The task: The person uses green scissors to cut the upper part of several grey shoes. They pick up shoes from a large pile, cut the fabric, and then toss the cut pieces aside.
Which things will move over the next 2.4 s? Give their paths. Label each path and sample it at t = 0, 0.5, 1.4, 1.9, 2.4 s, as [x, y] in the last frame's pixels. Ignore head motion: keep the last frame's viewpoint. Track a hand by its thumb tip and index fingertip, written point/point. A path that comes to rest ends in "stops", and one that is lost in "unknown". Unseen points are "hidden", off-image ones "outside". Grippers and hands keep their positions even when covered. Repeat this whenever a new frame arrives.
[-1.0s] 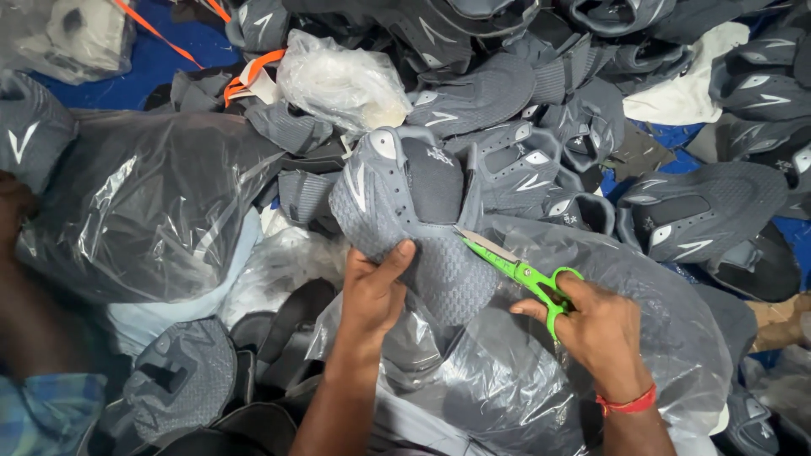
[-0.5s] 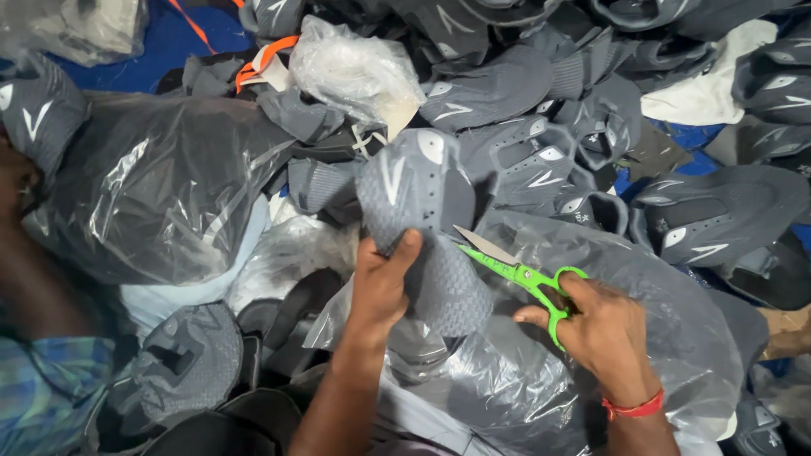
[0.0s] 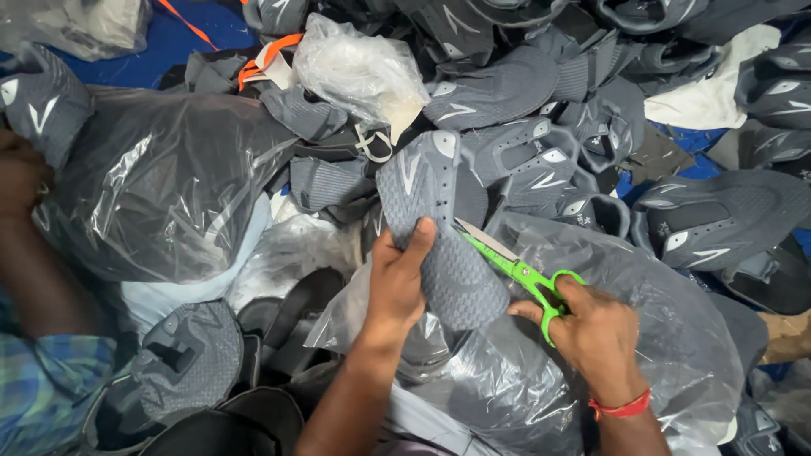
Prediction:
grey knit shoe upper: [438, 228] [443, 230] [453, 243] [476, 227] [554, 268]
green scissors: [525, 274] [528, 275] [517, 272] [581, 253] [701, 263]
left hand: [425, 226]/[434, 220] [433, 230]/[440, 240] [446, 235]/[450, 228] [433, 231]/[449, 215] [499, 266]/[511, 248]
right hand: [514, 310]/[558, 292] [518, 301]/[562, 298] [505, 301]/[546, 287] [542, 285]/[548, 282] [626, 300]/[635, 275]

